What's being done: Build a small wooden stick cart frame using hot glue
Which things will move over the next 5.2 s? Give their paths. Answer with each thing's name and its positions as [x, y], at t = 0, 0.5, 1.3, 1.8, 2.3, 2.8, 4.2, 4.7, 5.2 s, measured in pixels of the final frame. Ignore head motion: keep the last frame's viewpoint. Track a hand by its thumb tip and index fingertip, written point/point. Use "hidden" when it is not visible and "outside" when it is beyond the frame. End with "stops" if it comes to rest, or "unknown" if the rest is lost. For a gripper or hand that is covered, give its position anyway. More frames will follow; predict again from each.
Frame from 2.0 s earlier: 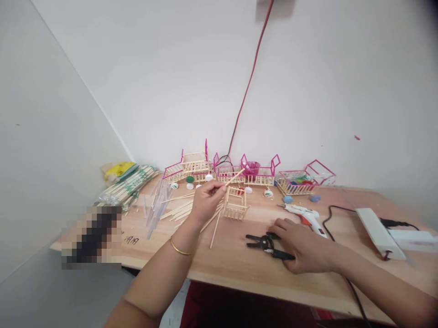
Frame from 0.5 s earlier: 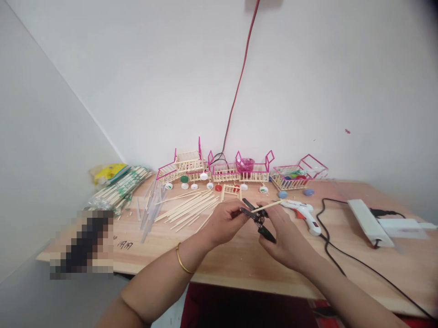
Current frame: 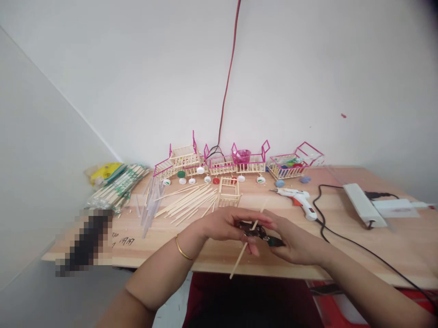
black wire cutters: [261, 234] [265, 235] [267, 214] [268, 218] stops
white hot glue gun: [298, 198] [298, 198] [298, 198] [298, 198] [298, 198] [298, 198] [279, 179] [261, 183] [263, 185]
unpainted wooden stick cart frame: [229, 192] [229, 192] [229, 192] [229, 192] [229, 193] [236, 195] stops
thin wooden stick: [257, 221] [254, 223] [232, 191] [222, 177] hidden hidden [230, 180] [232, 190] [238, 194]
left hand: [258, 244]/[276, 223] [260, 245]/[278, 222] [212, 185]/[213, 177] [216, 184]/[215, 182] [217, 182]/[218, 187] [222, 187]/[223, 191] [234, 180]/[236, 180] [237, 185]/[238, 181] [240, 188]/[240, 183]
right hand: [274, 244]/[250, 223] [271, 244]/[249, 230] [265, 223]/[264, 205] [255, 195]/[250, 181] [245, 200]/[239, 188] [253, 203]/[246, 190] [282, 194]/[282, 193] [258, 196]/[259, 199] [256, 197]/[260, 203]

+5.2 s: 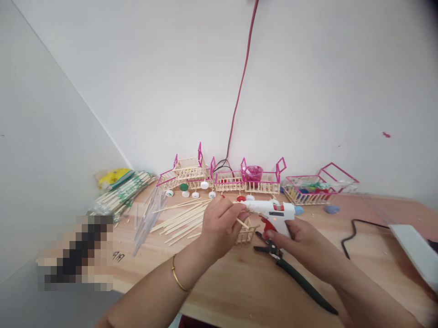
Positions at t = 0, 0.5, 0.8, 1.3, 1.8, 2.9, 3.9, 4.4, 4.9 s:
white hot glue gun: [275, 213] [274, 214] [273, 214] [295, 201] [289, 204] [279, 214] hidden hidden [312, 204]
thin wooden stick: [242, 222] [239, 220] [237, 223] [240, 236] [229, 242] [237, 237] [258, 246] [268, 235] [277, 226]
left hand: [245, 215]/[246, 209] [245, 214]/[242, 212] [245, 214]/[243, 214] [254, 227]/[250, 227] [250, 228]/[242, 239] [242, 218]/[245, 217] [275, 260]/[281, 274] [276, 285]/[279, 286] [265, 275]/[250, 294]
right hand: [265, 230]/[270, 237] [264, 230]/[268, 236] [264, 230]/[267, 235] [280, 213]/[282, 218] [277, 217]/[276, 219] [268, 225]/[268, 225] unknown

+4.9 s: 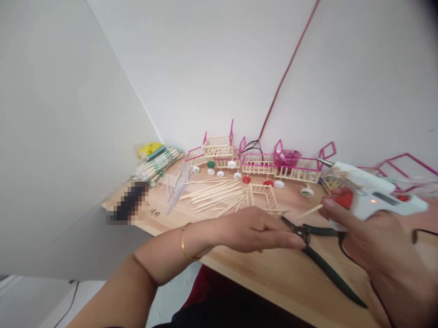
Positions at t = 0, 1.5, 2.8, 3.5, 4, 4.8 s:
white hot glue gun: [370, 192] [355, 194] [351, 199] [328, 202] [325, 203] [324, 206]
thin wooden stick: [313, 210] [300, 211] hidden [285, 207] [276, 207] [276, 206]
left hand: [300, 247]/[279, 260] [266, 198]/[271, 193] [274, 207]/[279, 206] [274, 206]/[277, 206] [277, 215]/[271, 200] [265, 206]/[263, 207]
right hand: [323, 197]/[328, 194] [311, 201]/[321, 199] [324, 209]/[320, 206] [298, 207]/[297, 205] [293, 208]/[296, 206] [293, 208]/[293, 205]

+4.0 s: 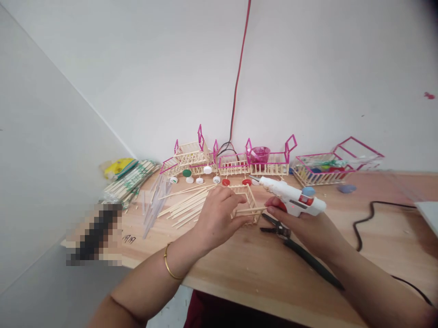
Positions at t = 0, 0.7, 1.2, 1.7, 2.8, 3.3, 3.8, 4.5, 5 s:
white hot glue gun: [293, 198] [293, 200] [291, 196] [323, 201] [317, 205] stops
thin wooden stick: hidden hidden hidden [239, 181] [240, 180] [239, 180] [240, 180] [244, 189] [244, 189]
left hand: [253, 218]/[245, 203] [241, 211]/[239, 212] [240, 209]/[238, 212] [231, 189]/[231, 195] [232, 189]/[232, 196] [232, 190]/[231, 196] [232, 189]/[231, 195] [238, 194]/[235, 202] [238, 194]/[234, 202]
right hand: [266, 208]/[269, 205] [267, 208]/[268, 203] [268, 205]/[269, 202] [306, 215]/[312, 215] [304, 217]/[306, 210] [304, 218]/[305, 215] [303, 216]/[305, 208] [304, 218]/[308, 215] [303, 217]/[306, 214]

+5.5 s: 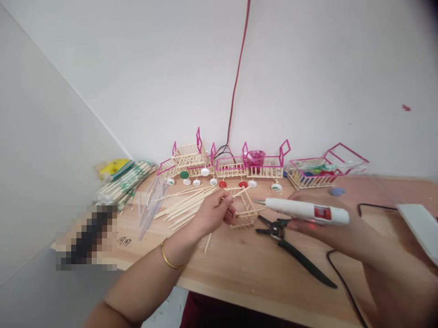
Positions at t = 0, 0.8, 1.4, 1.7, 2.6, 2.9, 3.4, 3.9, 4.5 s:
white hot glue gun: hidden hidden [283, 216] [289, 214] [305, 198] [306, 199] [300, 201] [287, 200] [285, 200]
thin wooden stick: [240, 192] [239, 194] [239, 193] [239, 192] [256, 206] [256, 208] [254, 209] [250, 210] [250, 209]
left hand: [234, 196]/[232, 203] [235, 198]/[232, 205] [235, 198]/[233, 207] [234, 197]/[232, 204] [240, 212]/[243, 211] [238, 210]/[240, 212] [239, 211]/[238, 214] [236, 211]/[236, 214] [234, 211]/[235, 214]

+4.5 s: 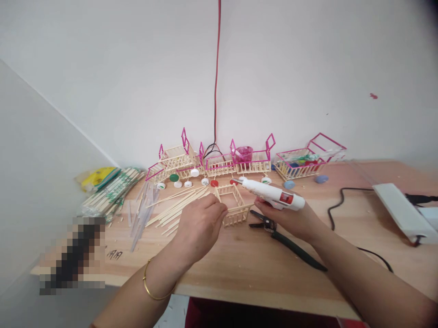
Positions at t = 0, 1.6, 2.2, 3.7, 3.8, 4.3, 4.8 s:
white hot glue gun: [274, 194] [283, 184] [286, 182] [285, 184] [284, 185] stops
thin wooden stick: [238, 211] [238, 211] [233, 199] [222, 204] [222, 203] [218, 193] [217, 195]
thin wooden stick: [241, 207] [238, 207] [230, 191] [220, 198] [219, 197] [216, 188] [215, 191]
left hand: [225, 210]/[226, 213] [221, 215]/[227, 201] [232, 212]/[230, 213] [224, 198]/[228, 199] [224, 197]/[227, 194] [223, 194]/[223, 186] [220, 203]/[220, 188]
right hand: [257, 202]/[259, 201] [263, 193]/[266, 194] [268, 191]/[271, 193] [266, 193]/[266, 194] stops

